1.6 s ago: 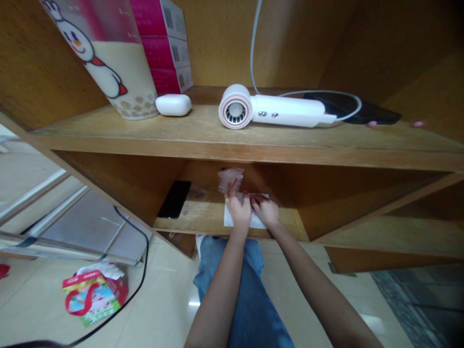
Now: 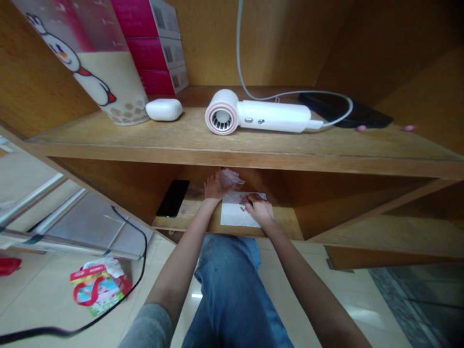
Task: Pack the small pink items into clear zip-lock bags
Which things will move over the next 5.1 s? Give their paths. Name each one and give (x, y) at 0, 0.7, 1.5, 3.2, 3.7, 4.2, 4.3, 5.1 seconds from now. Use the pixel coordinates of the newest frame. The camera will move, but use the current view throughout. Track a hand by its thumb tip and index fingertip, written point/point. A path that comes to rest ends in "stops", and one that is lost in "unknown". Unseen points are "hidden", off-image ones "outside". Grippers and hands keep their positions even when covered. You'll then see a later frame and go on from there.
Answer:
stack of clear zip-lock bags: (231, 179) (231, 180) (231, 175) hidden (214, 185) (203, 201) stops
left hand: (233, 186)/(219, 170) (245, 188)/(236, 171) (240, 178)/(221, 166) (238, 173)/(231, 162) (220, 179)/(217, 175) (212, 184)/(198, 176) (205, 187)/(194, 178) (196, 218)/(193, 200)
right hand: (247, 201)/(248, 201) (247, 201)/(248, 201) (247, 201)/(248, 201) (247, 198)/(248, 199) (250, 196)/(250, 198) (265, 188)/(260, 195) (267, 187)/(261, 194) (237, 184)/(235, 189)

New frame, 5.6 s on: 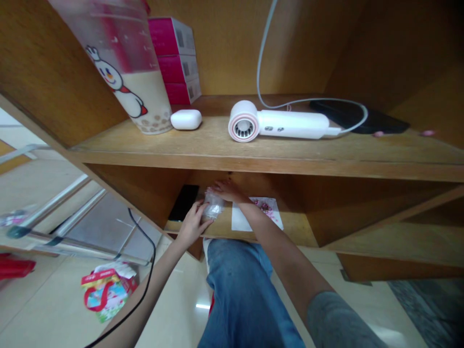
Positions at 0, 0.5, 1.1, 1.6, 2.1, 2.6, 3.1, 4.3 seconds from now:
left hand: (212, 220)/(210, 205) (218, 220)/(217, 207) (241, 217)/(241, 205) (245, 203)/(244, 199) (252, 218)/(254, 214) (253, 217)/(252, 211) (252, 216)/(252, 212) (256, 228)/(249, 209)
right hand: (210, 191)/(212, 186) (209, 199)/(214, 194) (285, 187)/(280, 191) (288, 195)/(286, 199) stops

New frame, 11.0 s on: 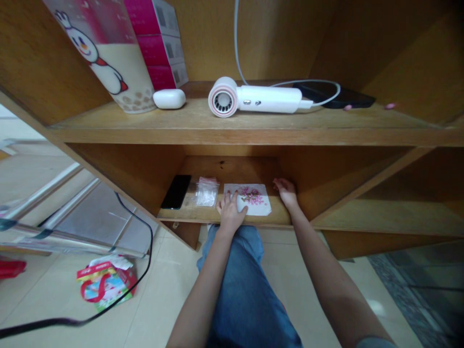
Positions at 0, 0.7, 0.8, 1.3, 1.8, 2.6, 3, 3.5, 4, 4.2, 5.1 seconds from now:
single clear zip-lock bag: hidden hidden hidden hidden (210, 189) (246, 194) (240, 198) (242, 199) stops
left hand: (246, 207)/(237, 192) (246, 207)/(237, 192) (245, 204)/(238, 191) (219, 186)/(201, 177) (218, 187)/(199, 177) (250, 195)/(239, 178) (244, 206)/(236, 188) (246, 208)/(238, 189) (247, 208)/(239, 190) stops
right hand: (275, 180)/(274, 184) (275, 180)/(274, 185) (275, 180)/(274, 185) (275, 180)/(274, 185) (274, 180)/(274, 185) (274, 180)/(273, 185) (274, 180)/(273, 184) (269, 204)/(267, 202) (257, 198)/(256, 201) (249, 197)/(248, 200) (247, 198)/(246, 199)

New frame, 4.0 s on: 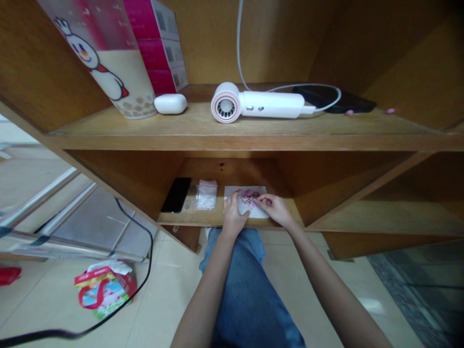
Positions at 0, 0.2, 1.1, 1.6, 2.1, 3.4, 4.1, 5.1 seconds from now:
right hand: (258, 201)/(257, 203) (250, 200)/(249, 203) (249, 201)/(247, 202) (251, 199)/(250, 198) (249, 199)/(247, 200) (265, 206)/(264, 207) (256, 201)/(254, 203) (267, 205)/(265, 205)

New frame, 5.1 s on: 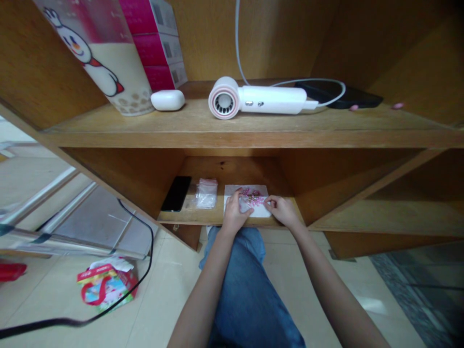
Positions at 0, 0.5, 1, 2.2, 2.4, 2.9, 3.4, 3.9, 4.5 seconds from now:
right hand: (268, 204)/(265, 204) (256, 202)/(255, 204) (258, 202)/(258, 202) (253, 202)/(252, 204) (252, 201)/(251, 202) (263, 195)/(260, 194) (262, 196)/(259, 193) (262, 195)/(259, 194) (251, 198)/(249, 199)

